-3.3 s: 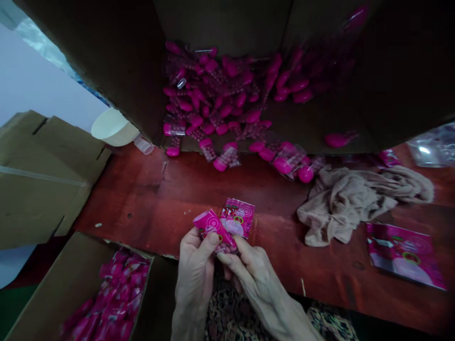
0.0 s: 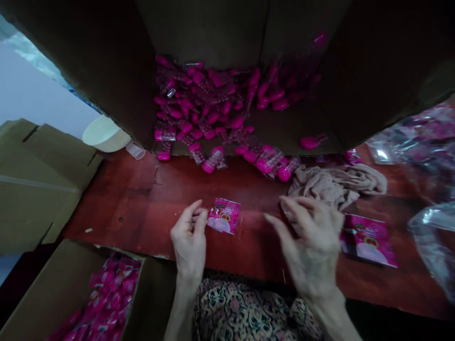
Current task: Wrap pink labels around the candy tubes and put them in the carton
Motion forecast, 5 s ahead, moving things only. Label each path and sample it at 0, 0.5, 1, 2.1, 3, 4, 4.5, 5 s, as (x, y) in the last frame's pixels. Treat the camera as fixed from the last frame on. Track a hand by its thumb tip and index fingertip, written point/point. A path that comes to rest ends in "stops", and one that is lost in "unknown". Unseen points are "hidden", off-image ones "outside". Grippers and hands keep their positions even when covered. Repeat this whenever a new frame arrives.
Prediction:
pink printed label: (224, 216) (222, 215) (210, 219) (181, 222) (164, 215) (184, 210) (190, 209) (195, 205)
pink-capped candy tube: (213, 159) (213, 159) (213, 159) (213, 159) (205, 171) (212, 223) (218, 221) (216, 220)
left hand: (209, 211)/(206, 201) (201, 213)/(204, 211) (208, 216)/(209, 209) (180, 214)/(181, 212) (159, 208)/(159, 210) (179, 204)/(184, 204) (184, 202)/(187, 202) (189, 203)/(196, 206)
right hand: (272, 211)/(277, 199) (225, 216)/(225, 216) (216, 233)/(222, 209) (202, 203)/(201, 215) (209, 175)/(207, 174) (214, 215)/(205, 220) (219, 213)/(210, 220) (218, 213)/(209, 221)

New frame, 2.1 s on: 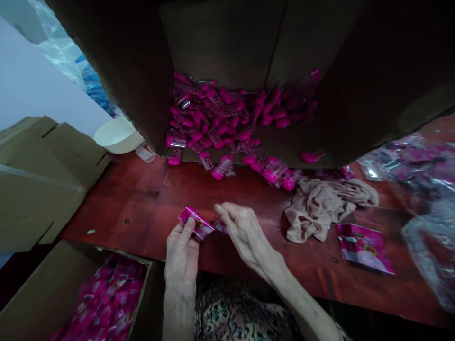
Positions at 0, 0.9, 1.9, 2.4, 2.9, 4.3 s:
pink printed label: (196, 224) (178, 216) (201, 211) (205, 211) (209, 207) (220, 206)
pink-capped candy tube: (223, 168) (215, 177) (228, 225) stops
left hand: (195, 216)/(195, 214) (173, 208)/(173, 211) (195, 205)/(199, 206) (199, 204)/(202, 204) (205, 205)/(210, 208) (222, 213)/(223, 209)
right hand: (217, 206)/(214, 217) (220, 180)/(217, 179) (230, 217)/(219, 222) (234, 216)/(224, 222) (233, 216)/(222, 223) (233, 218)/(227, 235)

